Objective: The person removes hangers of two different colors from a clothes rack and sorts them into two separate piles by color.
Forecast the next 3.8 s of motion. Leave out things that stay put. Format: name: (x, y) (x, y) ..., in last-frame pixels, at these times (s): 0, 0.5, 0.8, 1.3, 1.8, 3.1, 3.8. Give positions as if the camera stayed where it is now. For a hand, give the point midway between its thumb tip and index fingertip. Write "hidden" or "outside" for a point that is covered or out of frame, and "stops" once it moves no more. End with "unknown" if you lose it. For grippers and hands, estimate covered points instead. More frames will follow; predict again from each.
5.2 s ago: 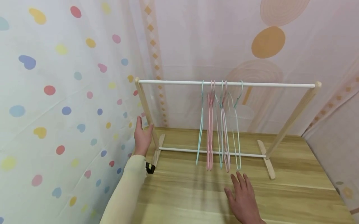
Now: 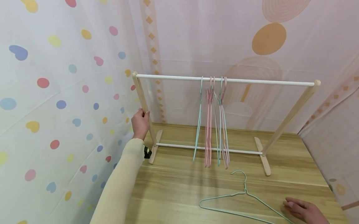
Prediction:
mint green wire hanger: (224, 121) (224, 121) (224, 121) (224, 121) (224, 121) (224, 121) (230, 118)
right hand: (277, 200) (268, 187) (260, 181) (251, 172) (232, 158) (219, 142) (234, 141)

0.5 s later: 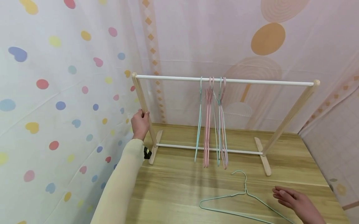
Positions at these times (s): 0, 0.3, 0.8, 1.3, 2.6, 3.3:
mint green wire hanger: (223, 121) (223, 121) (223, 121) (223, 121) (224, 121) (230, 118)
right hand: (268, 187) (260, 181) (251, 172) (232, 159) (219, 142) (233, 141)

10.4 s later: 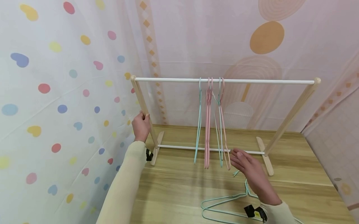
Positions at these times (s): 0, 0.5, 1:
right hand: (226, 150) (217, 145) (220, 144)

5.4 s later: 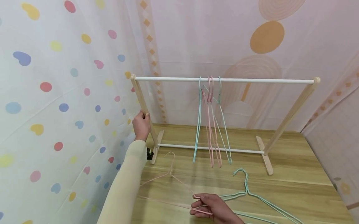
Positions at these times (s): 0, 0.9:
pink wire hanger: (168, 189) (160, 193)
right hand: (188, 195) (175, 196)

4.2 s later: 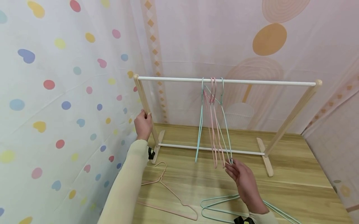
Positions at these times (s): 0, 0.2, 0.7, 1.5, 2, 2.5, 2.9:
mint green wire hanger: (223, 121) (223, 121) (223, 121) (223, 121) (225, 120) (233, 118) (240, 123)
right hand: (225, 157) (227, 152) (224, 142) (219, 140) (224, 140) (233, 144) (243, 151)

